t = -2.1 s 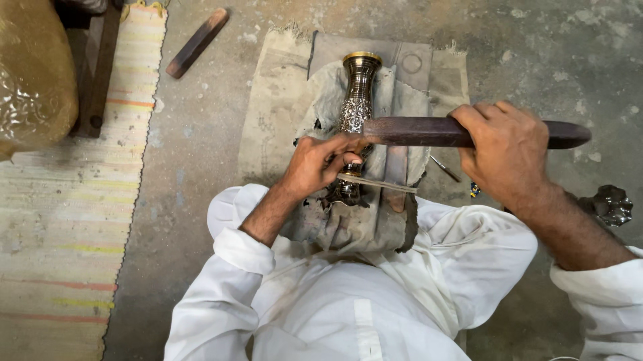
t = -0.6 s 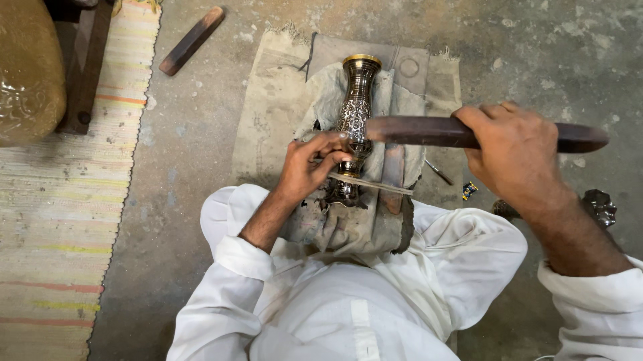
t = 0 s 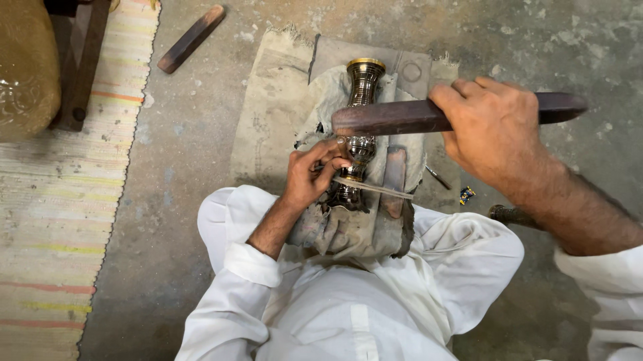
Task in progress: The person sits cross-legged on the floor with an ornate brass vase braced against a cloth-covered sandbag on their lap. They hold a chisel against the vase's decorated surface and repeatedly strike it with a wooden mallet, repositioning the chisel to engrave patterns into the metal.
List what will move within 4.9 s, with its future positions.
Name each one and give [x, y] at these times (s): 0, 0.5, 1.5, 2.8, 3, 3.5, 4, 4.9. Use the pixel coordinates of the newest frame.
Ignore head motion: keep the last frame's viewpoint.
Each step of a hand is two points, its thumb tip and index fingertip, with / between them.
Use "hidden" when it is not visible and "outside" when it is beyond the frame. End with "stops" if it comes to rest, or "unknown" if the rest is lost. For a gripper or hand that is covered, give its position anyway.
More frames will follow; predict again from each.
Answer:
long dark wooden mallet stick: [458, 113] [471, 103] [485, 104] [473, 179] [471, 177] [474, 169] [480, 165] [489, 140]
chisel with orange-brown handle: [334, 151] [333, 154] [336, 149] [376, 149] [376, 150] [373, 149] [369, 148] [365, 145]
left hand: [341, 157]/[338, 140] [339, 158]/[341, 143] [342, 156]/[340, 140] [374, 159]/[377, 143] [374, 160]/[376, 144] [371, 160]/[379, 141] [361, 158]/[373, 140] [344, 156]/[367, 136]
right hand: [448, 120]/[441, 103] [442, 109]/[430, 92] [445, 106]/[437, 95] [464, 183]/[476, 159] [465, 179]/[475, 155] [467, 175]/[478, 151] [471, 171]/[484, 148] [476, 158]/[484, 135]

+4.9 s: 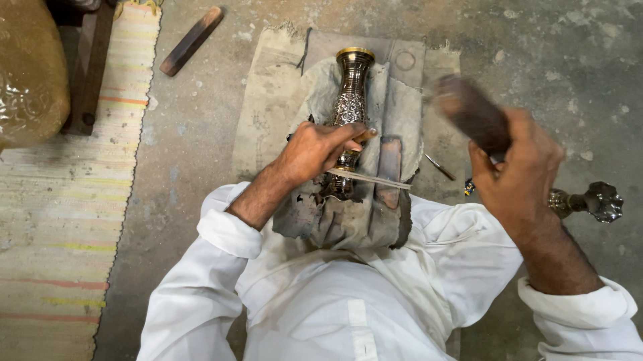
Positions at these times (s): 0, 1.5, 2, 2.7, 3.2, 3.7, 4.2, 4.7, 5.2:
long dark wooden mallet stick: [484, 125] [481, 119] [448, 103] [435, 89] [456, 117] [431, 211] [434, 197] [480, 135] [436, 190]
chisel with orange-brown handle: [361, 136] [332, 140] [327, 143] [324, 140] [301, 137] [335, 124] [369, 127] [370, 133] [360, 104]
left hand: [341, 149]/[362, 127] [331, 145]/[342, 131] [332, 142]/[338, 135] [332, 139]/[336, 137] [312, 140]/[305, 130] [338, 144]/[336, 119] [369, 143]/[370, 118] [371, 145]/[372, 124] [360, 124]/[358, 97]
right hand: [473, 144]/[478, 121] [457, 119]/[444, 105] [437, 103]/[421, 91] [412, 93]/[399, 80] [443, 131]/[435, 109] [420, 210]/[415, 201] [415, 207]/[421, 192] [464, 145]/[482, 118] [415, 195]/[417, 181]

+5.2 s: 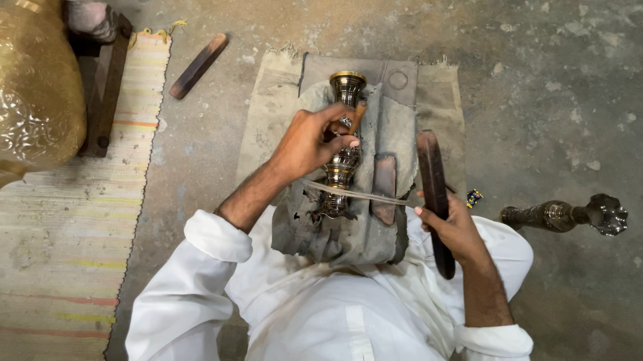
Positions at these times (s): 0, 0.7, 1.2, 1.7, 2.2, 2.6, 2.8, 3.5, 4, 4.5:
long dark wooden mallet stick: [436, 204] [435, 197] [448, 182] [465, 176] [472, 172] [464, 177] [466, 168] [450, 176] [483, 164] [450, 180]
chisel with orange-brown handle: [355, 123] [383, 152] [384, 151] [386, 151] [386, 152] [383, 143] [382, 144] [378, 150] [383, 150] [384, 151]
left hand: [356, 142]/[353, 116] [378, 164]/[387, 140] [377, 162]/[384, 142] [378, 163]/[387, 142] [378, 163]/[388, 143] [377, 159]/[385, 135] [376, 158]/[383, 134] [372, 160]/[378, 142] [376, 163]/[384, 143] [376, 162]/[385, 145]
right hand: [416, 209]/[418, 194] [416, 206]/[424, 189] [438, 188]/[452, 169] [445, 182]/[458, 173] [445, 185]/[460, 172] [449, 182]/[465, 171] [450, 176]/[467, 160] [440, 183]/[450, 163] [450, 174]/[468, 162] [440, 188]/[453, 176]

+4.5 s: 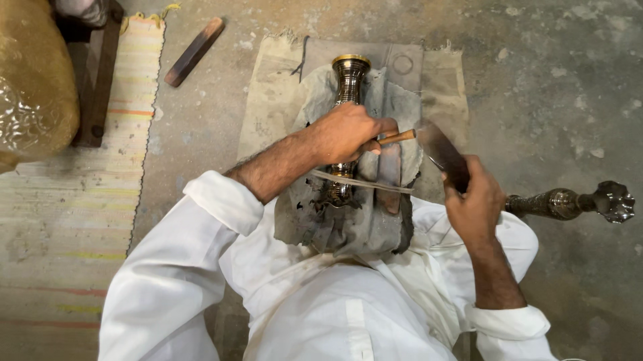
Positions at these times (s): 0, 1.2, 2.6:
long dark wooden mallet stick: [454, 168] [458, 156] [495, 144]
chisel with orange-brown handle: [388, 139] [372, 134] [381, 137]
left hand: [379, 151]/[389, 132] [372, 148]/[375, 128] [378, 150]/[385, 130]
right hand: [444, 177]/[457, 164] [439, 175]/[448, 158] [461, 159]/[484, 144]

